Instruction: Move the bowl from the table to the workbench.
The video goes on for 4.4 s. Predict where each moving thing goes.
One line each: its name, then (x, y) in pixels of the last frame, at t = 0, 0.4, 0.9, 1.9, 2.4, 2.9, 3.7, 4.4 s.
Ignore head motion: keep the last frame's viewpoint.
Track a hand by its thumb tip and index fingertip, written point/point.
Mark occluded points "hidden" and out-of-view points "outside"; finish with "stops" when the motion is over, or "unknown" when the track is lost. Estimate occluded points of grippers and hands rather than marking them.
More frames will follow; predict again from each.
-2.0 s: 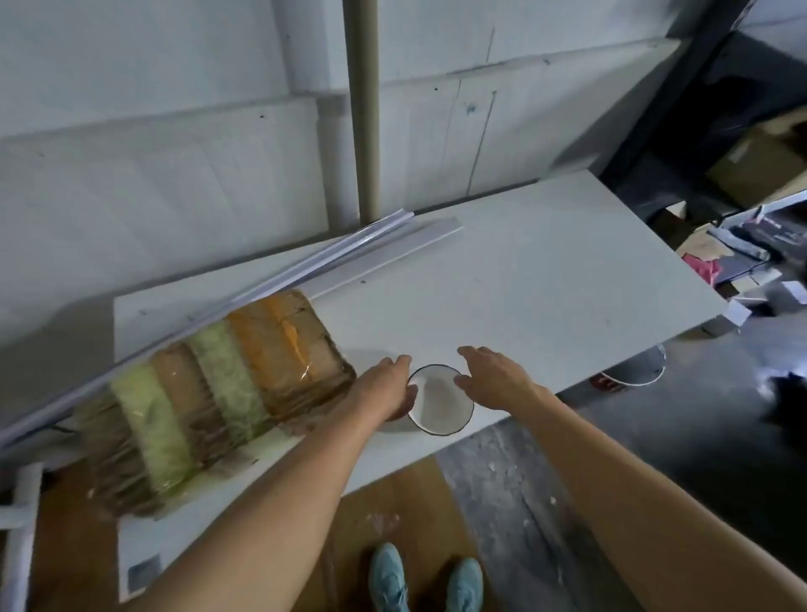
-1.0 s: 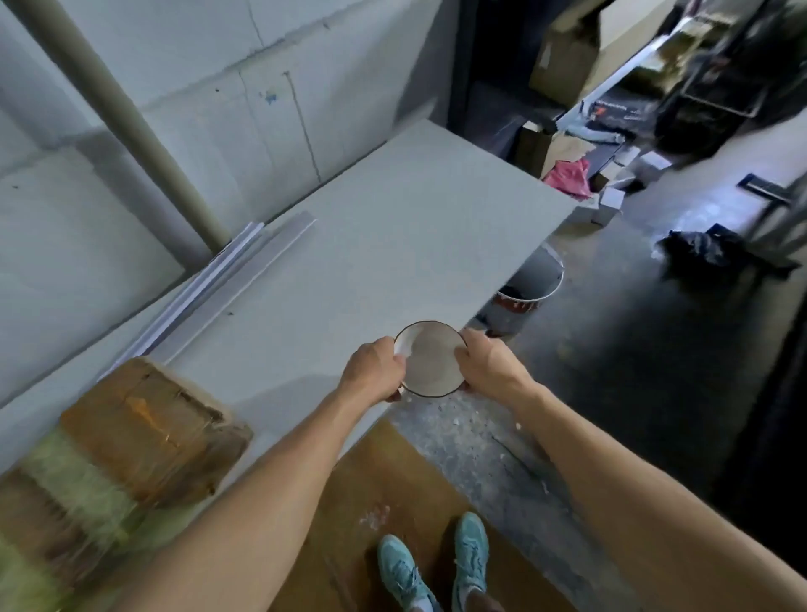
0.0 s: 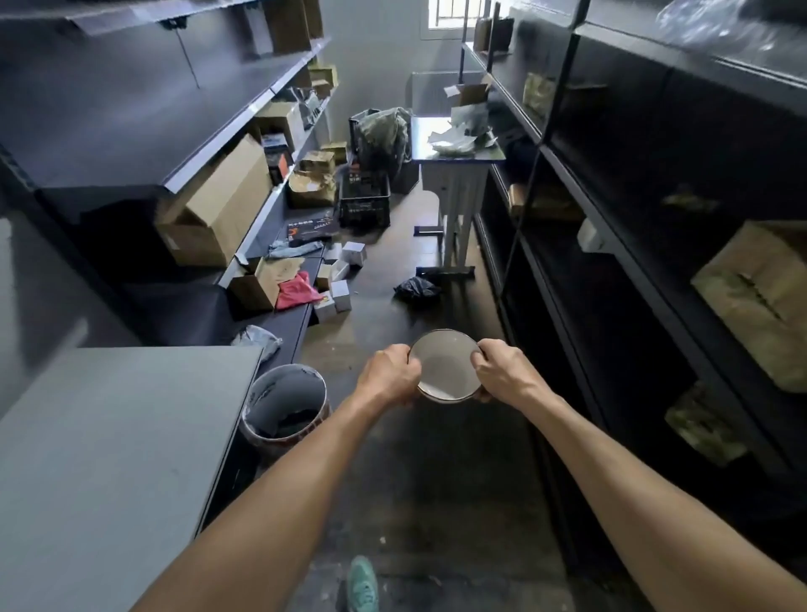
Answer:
small white bowl with brown rim: (446, 366) (389, 300) (376, 244) (392, 166) (385, 141) (393, 117) (401, 106) (427, 105)
left hand: (411, 356)/(412, 374) (366, 293)/(363, 309) (358, 237)/(355, 252) (383, 167)/(380, 177) (376, 143)/(375, 150) (386, 119)/(387, 123) (395, 106)/(397, 110) (420, 104)/(423, 108)
right hand: (480, 354)/(477, 371) (419, 292)/(416, 306) (399, 238)/(395, 250) (409, 161)/(406, 168) (399, 137)/(399, 145) (406, 114)/(405, 118) (411, 107)/(408, 110) (436, 106)/(433, 110)

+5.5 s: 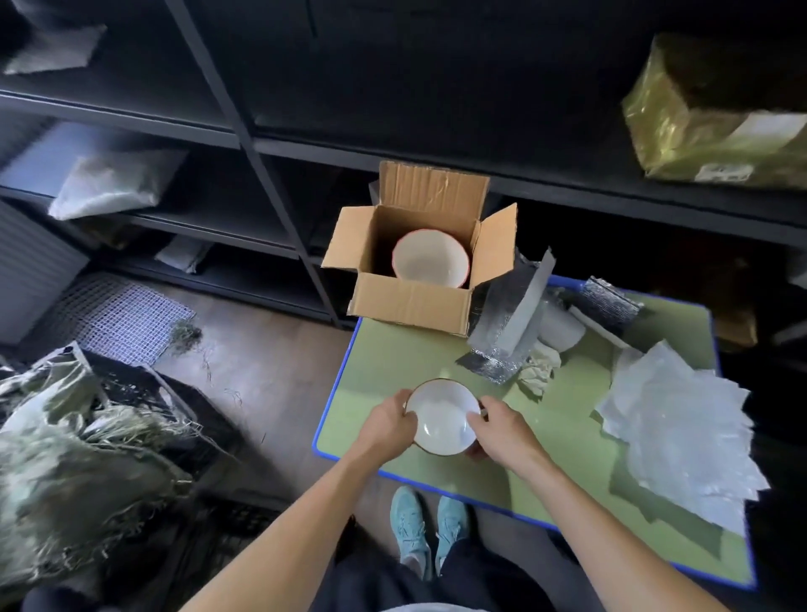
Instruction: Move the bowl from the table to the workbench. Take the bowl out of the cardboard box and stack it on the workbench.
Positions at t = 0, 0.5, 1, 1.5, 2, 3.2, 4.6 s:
white bowl with red rim: (430, 260) (430, 260) (430, 260) (430, 260) (425, 250) (420, 238) (440, 402)
left hand: (407, 413)/(416, 395) (410, 405)/(411, 384) (419, 357)/(429, 346) (387, 268)/(398, 259) (393, 242)/(394, 230) (381, 218)/(388, 217) (410, 383)/(410, 361)
right hand: (477, 413)/(475, 419) (472, 407)/(470, 413) (488, 360)/(476, 358) (447, 283)/(438, 277) (440, 268)/(449, 257) (444, 247)/(457, 200) (481, 418)/(483, 388)

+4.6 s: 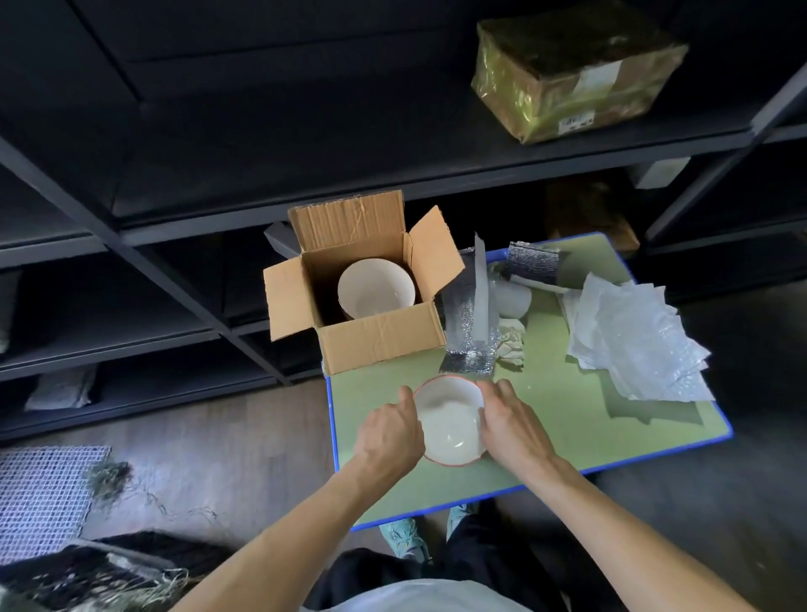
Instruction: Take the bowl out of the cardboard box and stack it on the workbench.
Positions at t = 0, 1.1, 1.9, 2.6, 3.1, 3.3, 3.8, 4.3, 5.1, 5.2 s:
white bowl with red rim: (450, 419) (448, 440) (448, 440) (448, 440) (448, 440) (448, 440) (448, 440) (448, 440) hidden hidden
white bowl with dark rim: (376, 290) (371, 286) (369, 288) (390, 290) (449, 392) (450, 411) (450, 413) (454, 426) stops
left hand: (414, 415)/(402, 394) (353, 299)/(342, 275) (330, 285)/(333, 278) (334, 280)/(340, 269) (404, 384)/(404, 364) (408, 401)/(403, 384) (420, 404)/(405, 389) (363, 312)/(358, 317) (350, 302)/(349, 281) (350, 298)/(350, 280)
right hand: (491, 415)/(478, 386) (400, 289)/(392, 269) (395, 280)/(386, 255) (431, 275)/(414, 242) (494, 379)/(474, 347) (491, 399)/(473, 366) (491, 403)/(479, 370) (431, 334)/(417, 315) (387, 300)/(397, 299) (386, 301)/(396, 302)

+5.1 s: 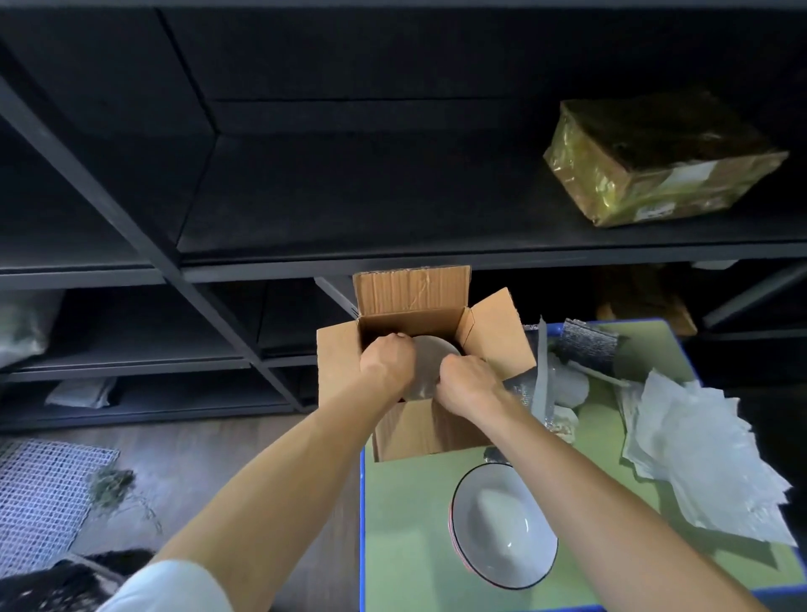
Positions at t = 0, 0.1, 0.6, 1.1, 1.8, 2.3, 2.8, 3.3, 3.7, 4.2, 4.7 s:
white bowl with dark rim: (430, 365) (428, 365) (423, 360) (427, 348) (505, 490) (501, 516) (499, 513) (506, 529) stops
left hand: (400, 370)/(400, 346) (399, 365)/(400, 344) (386, 342)/(390, 332) (371, 338)/(379, 332) (446, 468)/(454, 455) (450, 503)/(454, 496) (463, 495)/(453, 483) (412, 383)/(408, 388) (406, 370)/(398, 346) (408, 363)/(402, 343) (396, 357)/(396, 347)
right hand: (442, 378)/(450, 376) (440, 379)/(448, 377) (439, 371)/(456, 340) (476, 350)/(461, 309) (558, 482)/(542, 444) (556, 516)/(538, 467) (555, 512)/(542, 475) (492, 426)/(477, 400) (443, 379)/(445, 361) (431, 370)/(441, 359) (431, 377)/(449, 344)

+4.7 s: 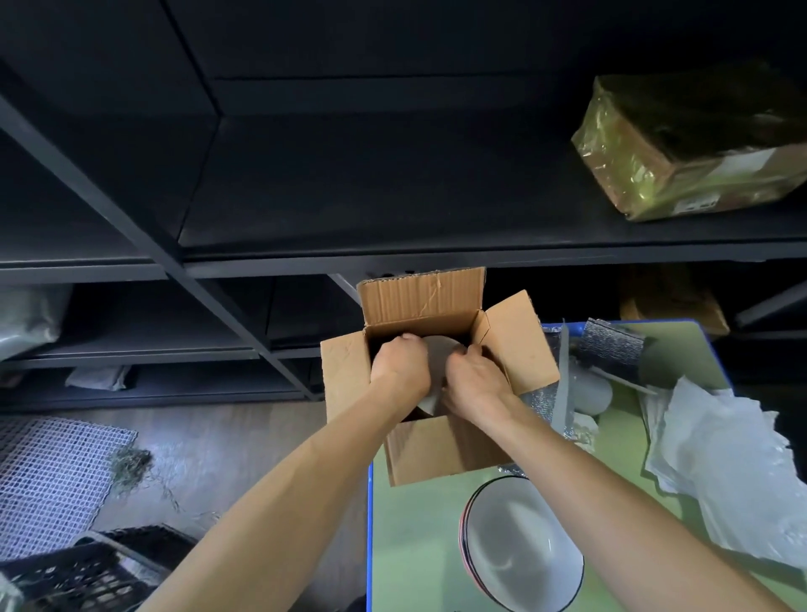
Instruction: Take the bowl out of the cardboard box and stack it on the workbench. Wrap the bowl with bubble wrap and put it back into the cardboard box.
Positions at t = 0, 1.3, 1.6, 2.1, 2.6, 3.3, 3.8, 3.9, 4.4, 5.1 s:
white bowl with dark rim: (438, 371) (520, 527) (523, 544) (532, 538) stops
bubble wrap sheet: (740, 473) (740, 473) (740, 473) (740, 473) (740, 473) (740, 473) (725, 476) (722, 474) (647, 442) (519, 413)
left hand: (407, 361)/(408, 349) (456, 511)/(467, 487) (462, 521)/(463, 493) (497, 493)/(485, 472) (662, 487)/(647, 473) (710, 463)/(677, 462) (707, 464)/(702, 468) (707, 459)/(703, 461) (621, 405)/(633, 400) (500, 418)/(503, 415)
right hand: (444, 384)/(463, 347) (571, 497)/(559, 463) (572, 515)/(560, 479) (564, 499)/(561, 468) (681, 503)/(666, 485) (751, 520)/(747, 501) (778, 497)/(777, 471) (771, 484)/(772, 459) (716, 452)/(718, 454) (574, 468)/(584, 480)

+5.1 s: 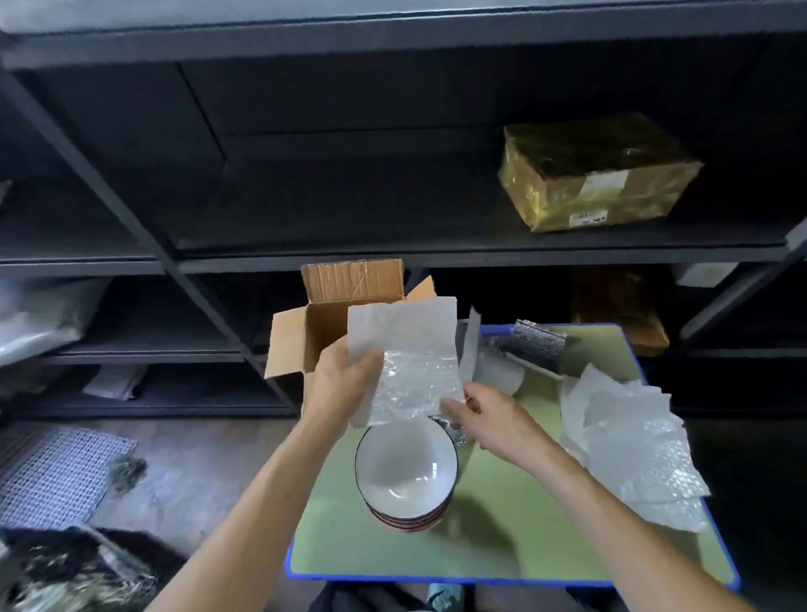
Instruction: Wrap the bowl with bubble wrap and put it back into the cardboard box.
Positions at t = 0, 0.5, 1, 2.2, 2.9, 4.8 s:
white bowl with dark rim: (406, 467) (408, 468) (420, 450) (356, 361) (344, 328) (364, 362)
bubble wrap sheet: (405, 360) (363, 368) (358, 357) (356, 416) (352, 381) hidden
left hand: (378, 353)/(384, 354) (332, 360)/(340, 370) (320, 349)/(327, 352) (329, 342)/(345, 344) (314, 308)/(331, 312) (361, 344)/(359, 348)
right hand: (440, 400)/(455, 416) (441, 432)/(428, 418) (441, 399)/(431, 399) (386, 338)/(413, 315) (370, 320)/(365, 311) (373, 358)/(397, 337)

